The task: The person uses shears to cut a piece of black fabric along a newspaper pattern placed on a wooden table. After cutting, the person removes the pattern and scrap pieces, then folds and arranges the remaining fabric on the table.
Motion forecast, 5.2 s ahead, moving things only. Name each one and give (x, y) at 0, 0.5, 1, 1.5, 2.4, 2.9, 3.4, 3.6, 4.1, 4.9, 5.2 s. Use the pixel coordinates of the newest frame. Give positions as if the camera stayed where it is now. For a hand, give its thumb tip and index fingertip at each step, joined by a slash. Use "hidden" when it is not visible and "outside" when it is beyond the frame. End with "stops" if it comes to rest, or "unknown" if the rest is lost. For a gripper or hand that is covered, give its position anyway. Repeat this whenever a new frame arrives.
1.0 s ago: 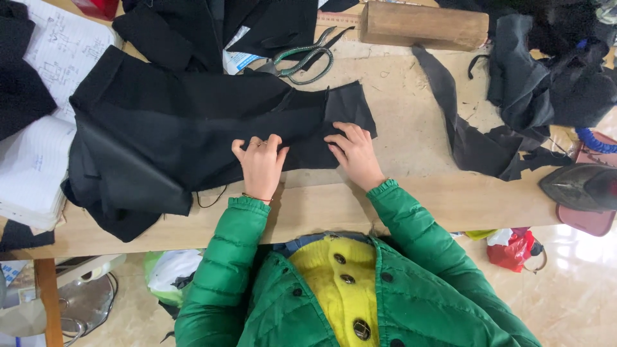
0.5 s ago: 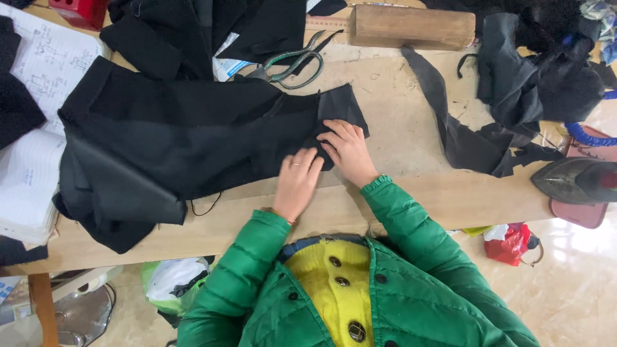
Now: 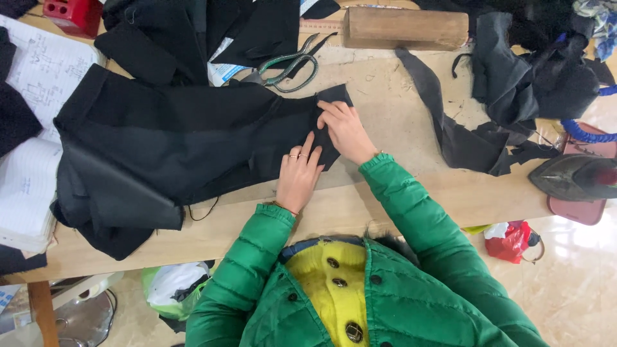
left hand: (323, 164)/(319, 147) (322, 163)/(320, 144) (322, 164)/(322, 145) (323, 166)/(323, 145) (324, 183)/(313, 161) (281, 176)/(272, 175) (258, 167)/(253, 175) (260, 169)/(257, 177) (250, 172)/(244, 167) (323, 171)/(305, 150) (304, 175)/(281, 158)
right hand: (332, 123)/(324, 128) (387, 122)/(378, 111) (336, 165)/(335, 137) (348, 147)/(357, 116) (338, 113)/(349, 81) (299, 154)/(317, 114) (298, 153)/(316, 114) (298, 154)/(316, 114) (297, 156)/(316, 114) (304, 155)/(316, 114) (297, 157)/(315, 114)

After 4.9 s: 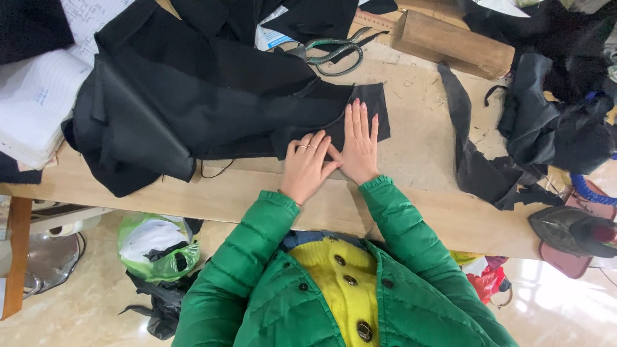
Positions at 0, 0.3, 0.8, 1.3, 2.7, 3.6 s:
left hand: (341, 161)/(329, 136) (322, 160)/(304, 138) (288, 161)/(266, 143) (318, 179)/(309, 151) (339, 159)/(326, 132) (334, 156)/(326, 130)
right hand: (324, 142)/(348, 105) (319, 142)/(347, 105) (318, 142)/(347, 106) (318, 142)/(348, 105) (333, 142)/(361, 107) (399, 128)/(423, 107)

